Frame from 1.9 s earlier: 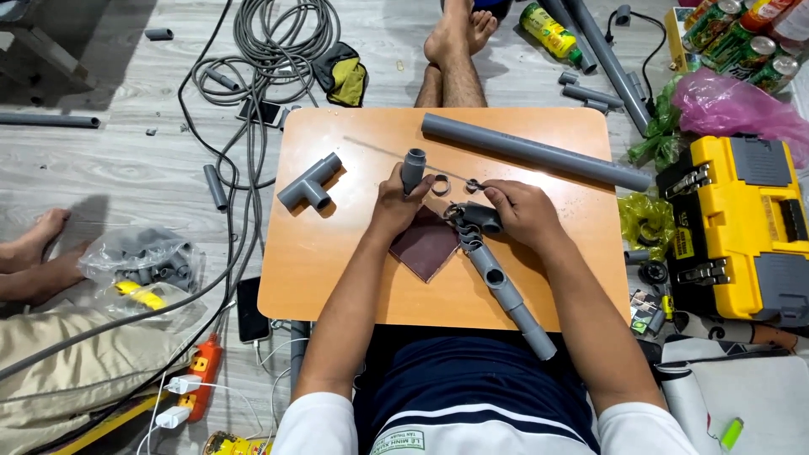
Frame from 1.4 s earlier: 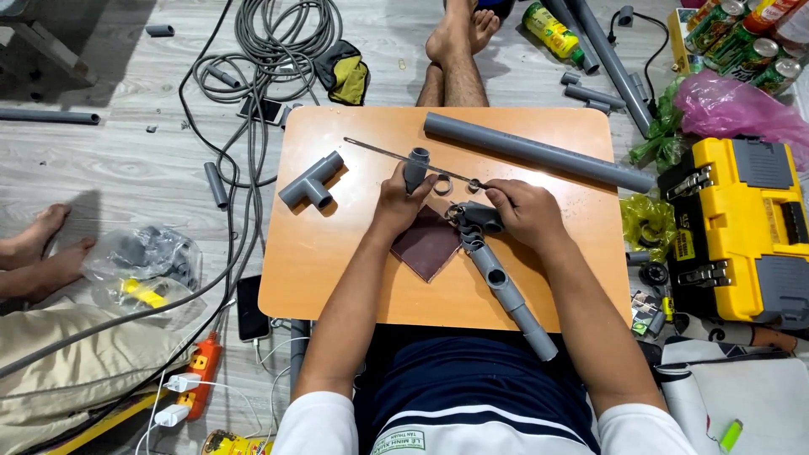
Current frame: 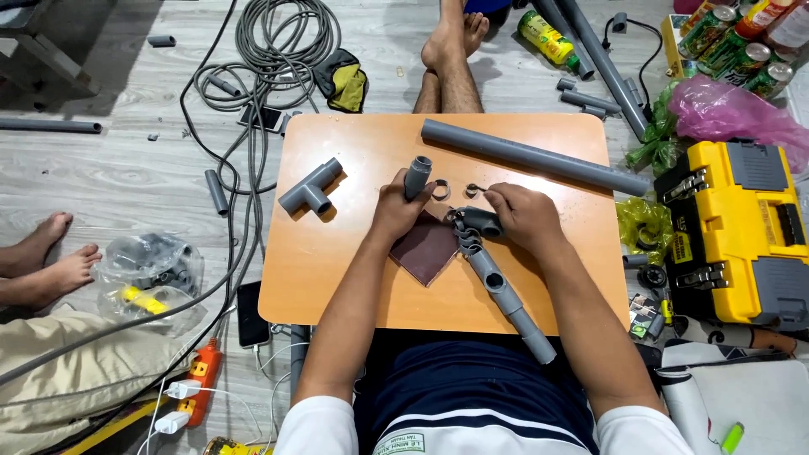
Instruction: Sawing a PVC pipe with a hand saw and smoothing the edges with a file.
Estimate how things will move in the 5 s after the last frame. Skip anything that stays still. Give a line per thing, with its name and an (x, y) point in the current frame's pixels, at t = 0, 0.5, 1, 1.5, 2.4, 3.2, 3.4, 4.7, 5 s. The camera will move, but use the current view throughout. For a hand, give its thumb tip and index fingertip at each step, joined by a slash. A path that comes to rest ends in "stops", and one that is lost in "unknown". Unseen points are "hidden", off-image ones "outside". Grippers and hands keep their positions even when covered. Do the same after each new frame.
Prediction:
short grey PVC pipe piece: (416, 178) (416, 179) (413, 176) (413, 177) (388, 169) (383, 168) (416, 180) stops
hand saw with black handle: (478, 188) (439, 177) stops
left hand: (435, 183)/(418, 187) (435, 187)/(421, 183) (430, 183)/(419, 181) (430, 182)/(419, 180) (407, 171)/(403, 181) (405, 170)/(399, 178) (429, 185)/(418, 180) (428, 189)/(418, 171) (428, 188)/(415, 169)

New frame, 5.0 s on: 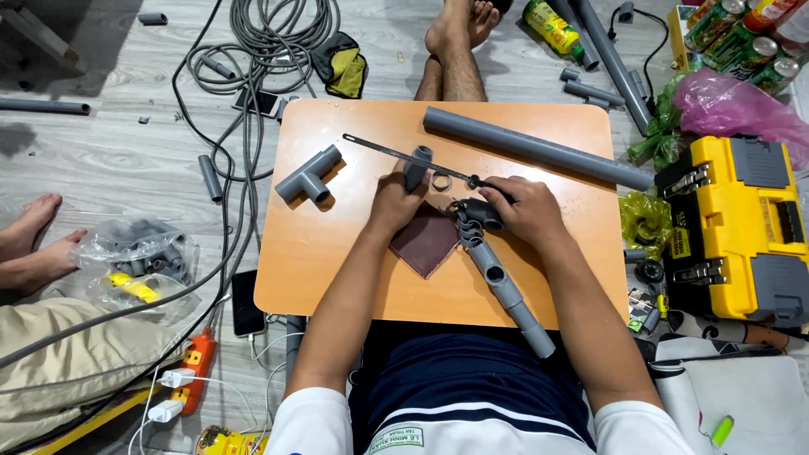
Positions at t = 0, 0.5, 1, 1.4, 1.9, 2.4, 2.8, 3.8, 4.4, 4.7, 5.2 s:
short grey PVC pipe piece: (417, 169) (424, 172) (400, 161) (415, 168) (415, 168) (420, 169) (393, 158) (404, 163) (405, 164) (405, 163) (414, 168)
left hand: (429, 178)/(416, 158) (429, 186)/(420, 165) (416, 169)/(408, 171) (428, 178)/(420, 169) (426, 177)/(418, 163) (429, 182)/(419, 159) (414, 165)/(406, 173) (424, 170)/(409, 176) (419, 171)/(410, 175) (419, 171)/(411, 170) (428, 177)/(419, 163)

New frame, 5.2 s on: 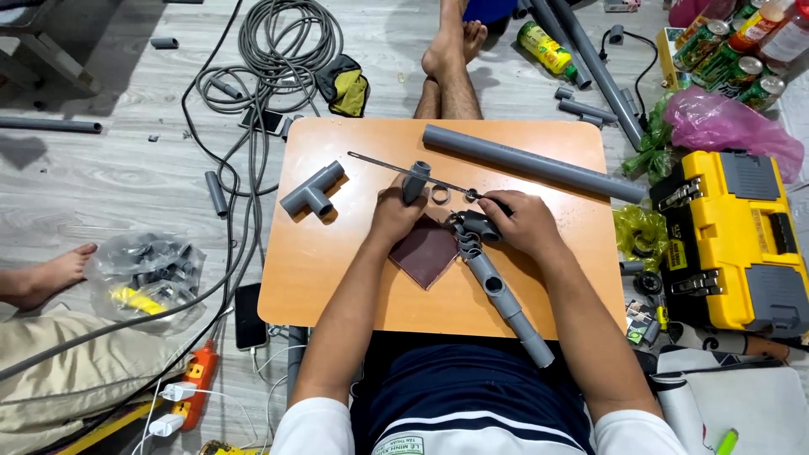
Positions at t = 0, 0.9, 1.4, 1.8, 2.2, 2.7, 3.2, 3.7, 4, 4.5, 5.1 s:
left hand: (428, 192)/(419, 179) (432, 191)/(420, 188) (430, 197)/(423, 182) (426, 184)/(419, 195) (435, 202)/(426, 188) (434, 196)/(426, 183) (431, 189)/(421, 184) (424, 183)/(413, 191) (426, 186)/(416, 195) stops

